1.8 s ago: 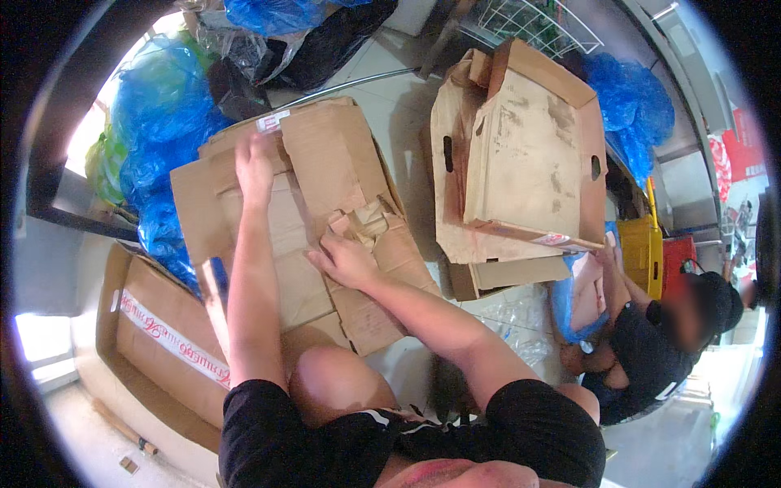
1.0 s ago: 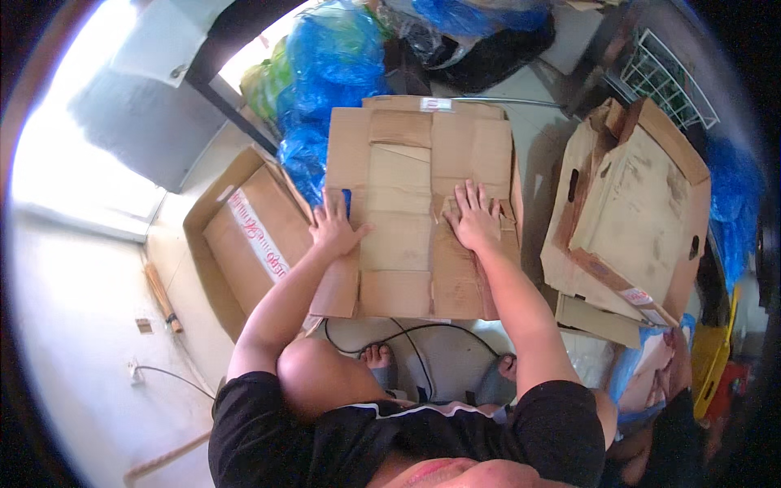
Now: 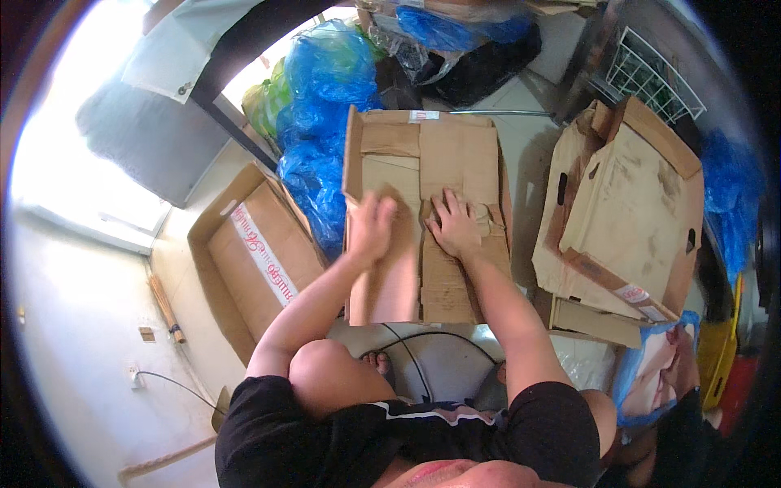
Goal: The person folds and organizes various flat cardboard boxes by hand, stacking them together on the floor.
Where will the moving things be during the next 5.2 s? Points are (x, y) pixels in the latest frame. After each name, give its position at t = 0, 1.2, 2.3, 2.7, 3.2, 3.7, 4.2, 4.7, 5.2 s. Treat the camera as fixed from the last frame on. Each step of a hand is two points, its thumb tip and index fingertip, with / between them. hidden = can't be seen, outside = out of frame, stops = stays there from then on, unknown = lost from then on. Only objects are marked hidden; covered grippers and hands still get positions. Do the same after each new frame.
brown cardboard box with printed tape: (423, 217) (407, 218) (427, 218) (431, 214) (432, 220) (439, 223) (442, 244) (423, 219) (218, 199)
left hand: (390, 202)/(383, 201) (341, 191)/(322, 169) (394, 247)/(385, 228) (422, 204)/(408, 174) (430, 165)/(419, 138) (452, 276)/(452, 236) (409, 354)/(443, 307) (388, 283)/(409, 245) (177, 318)/(176, 304)
right hand: (430, 221)/(438, 196) (433, 222)/(436, 197) (443, 211)/(443, 194) (447, 212)/(450, 197) (455, 217)/(462, 198) (478, 299)/(519, 292) (485, 287)/(495, 300) (493, 239)/(489, 241) (469, 225)/(476, 214)

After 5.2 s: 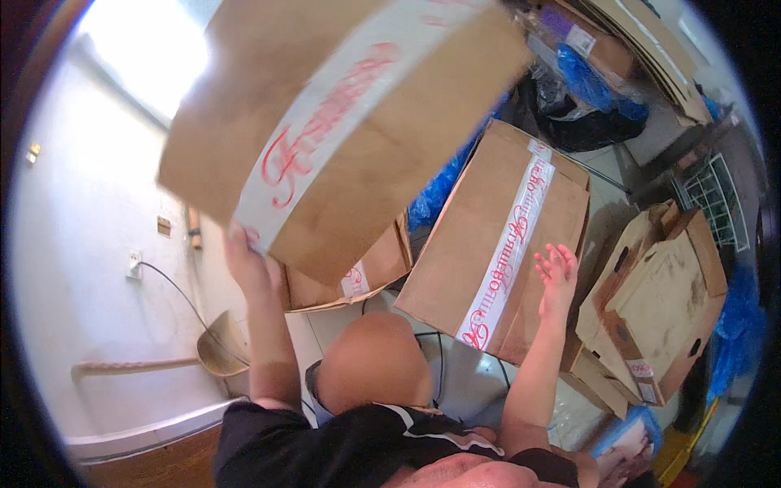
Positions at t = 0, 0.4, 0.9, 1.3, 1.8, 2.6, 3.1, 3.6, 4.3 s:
brown cardboard box with printed tape: (336, 122) (311, 220) (342, 200) (344, 201) (336, 207) (334, 209) (324, 220) stops
left hand: (235, 224)/(238, 208) (327, 280)/(337, 280) (355, 241)/(350, 237) (394, 197)/(384, 176) (389, 202)/(367, 201) (373, 156)/(355, 157) (360, 159)/(354, 149) (353, 179)/(342, 161) (322, 203)/(310, 188)
right hand: (555, 252)/(558, 246) (508, 227)/(517, 214) (501, 241)/(511, 224) (551, 267)/(563, 251) (544, 263)/(549, 252) (357, 240)/(385, 213) (365, 262)/(382, 249) (361, 280)/(353, 256) (606, 336)/(618, 327)

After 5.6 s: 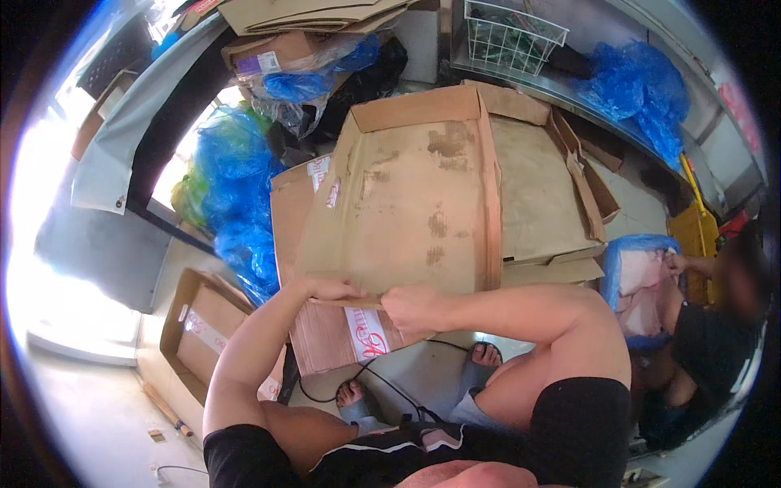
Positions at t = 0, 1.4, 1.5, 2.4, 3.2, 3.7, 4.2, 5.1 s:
cardboard tray with dark stains: (409, 201) (333, 212) (325, 218) (334, 218) (367, 258) (379, 246) (384, 247) (402, 253)
left hand: (366, 292)/(355, 295) (318, 238)/(308, 246) (315, 247)/(303, 259) (274, 287)/(264, 301) (284, 287)/(283, 294) (289, 296)/(285, 286) (279, 239)/(273, 197) (352, 255)/(344, 219)
right hand: (400, 316)/(402, 314) (308, 253)/(317, 255) (310, 269)/(317, 276) (377, 305)/(358, 287) (450, 193)/(448, 164) (463, 182)/(458, 151) (499, 166)/(501, 144) (404, 217)/(392, 190)

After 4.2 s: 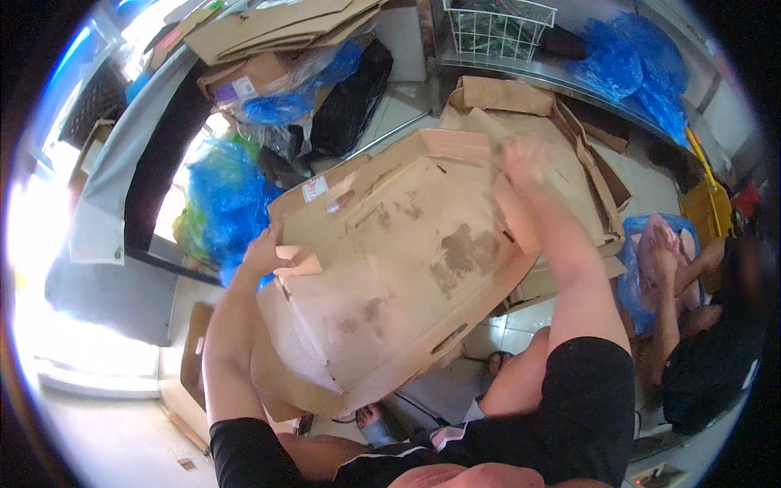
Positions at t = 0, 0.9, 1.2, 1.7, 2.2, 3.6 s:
cardboard tray with dark stains: (397, 268) (409, 287) (445, 273) (434, 273) (423, 273) (395, 299)
left hand: (291, 265)/(279, 222) (365, 275)/(353, 238) (408, 249)/(402, 218) unknown
right hand: (511, 165)/(511, 141) (416, 230)/(401, 201) (497, 194)/(501, 163) (542, 308)/(521, 247) (474, 277)/(470, 251) (430, 242)/(417, 216)

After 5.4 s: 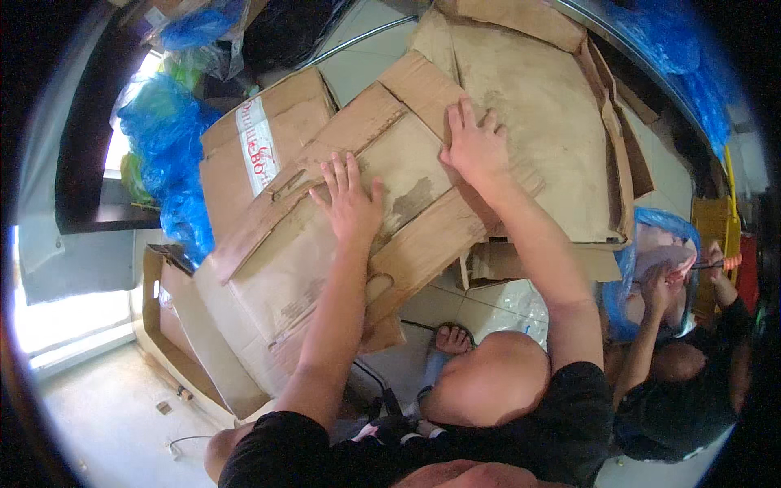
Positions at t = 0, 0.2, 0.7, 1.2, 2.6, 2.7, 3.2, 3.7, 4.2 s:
cardboard tray with dark stains: (354, 232) (355, 231) (325, 260) (315, 260) (141, 447) hidden (117, 400) (193, 332) (203, 315)
left hand: (375, 179)/(346, 154) (377, 180)/(346, 155) (333, 208)/(326, 187) (237, 336)/(235, 349) (184, 339)/(172, 321) (100, 346)/(81, 339) (98, 294)/(75, 272) (225, 320)/(207, 313) (221, 320)/(204, 315)
right hand: (451, 140)/(460, 107) (477, 107)/(484, 104) (401, 220)/(388, 189) (414, 278)/(388, 237) (278, 238)/(236, 220) (175, 242)/(128, 242) (156, 339)/(149, 327) (240, 289)/(243, 282) (250, 212)/(229, 194)

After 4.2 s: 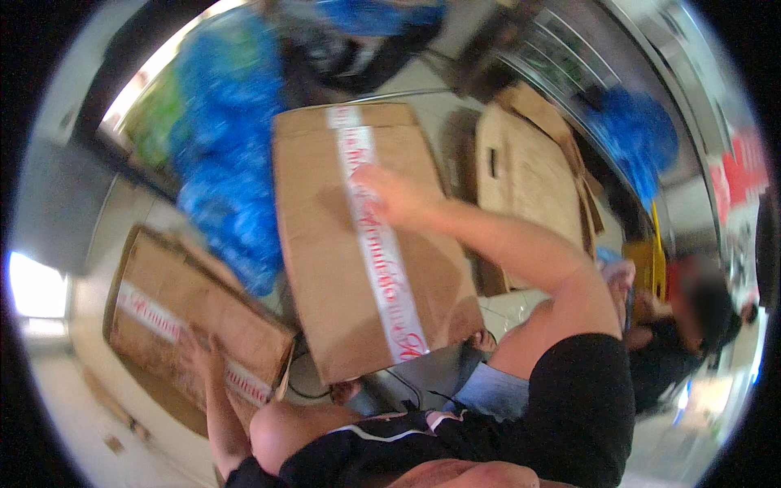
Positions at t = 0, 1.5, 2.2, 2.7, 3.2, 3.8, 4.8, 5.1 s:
cardboard tray with dark stains: (201, 323) (363, 356) stops
worn, partly flattened cardboard tray: (531, 183) (470, 197) (445, 226) (422, 229) (408, 233) (406, 220) (385, 221) (395, 224)
left hand: (212, 335)/(188, 326) (253, 166)/(253, 165) (353, 239)/(316, 201) (280, 243)/(237, 205) (341, 350)/(349, 310) (363, 313)/(342, 295) (274, 194)/(256, 162) (317, 234)/(303, 189)
right hand: (368, 205)/(353, 180) (525, 297)/(517, 288) (432, 324)/(409, 285) (432, 343)/(394, 312) (424, 341)/(407, 331) (382, 294)/(367, 272) (390, 310)/(368, 285) (387, 313)/(364, 287)

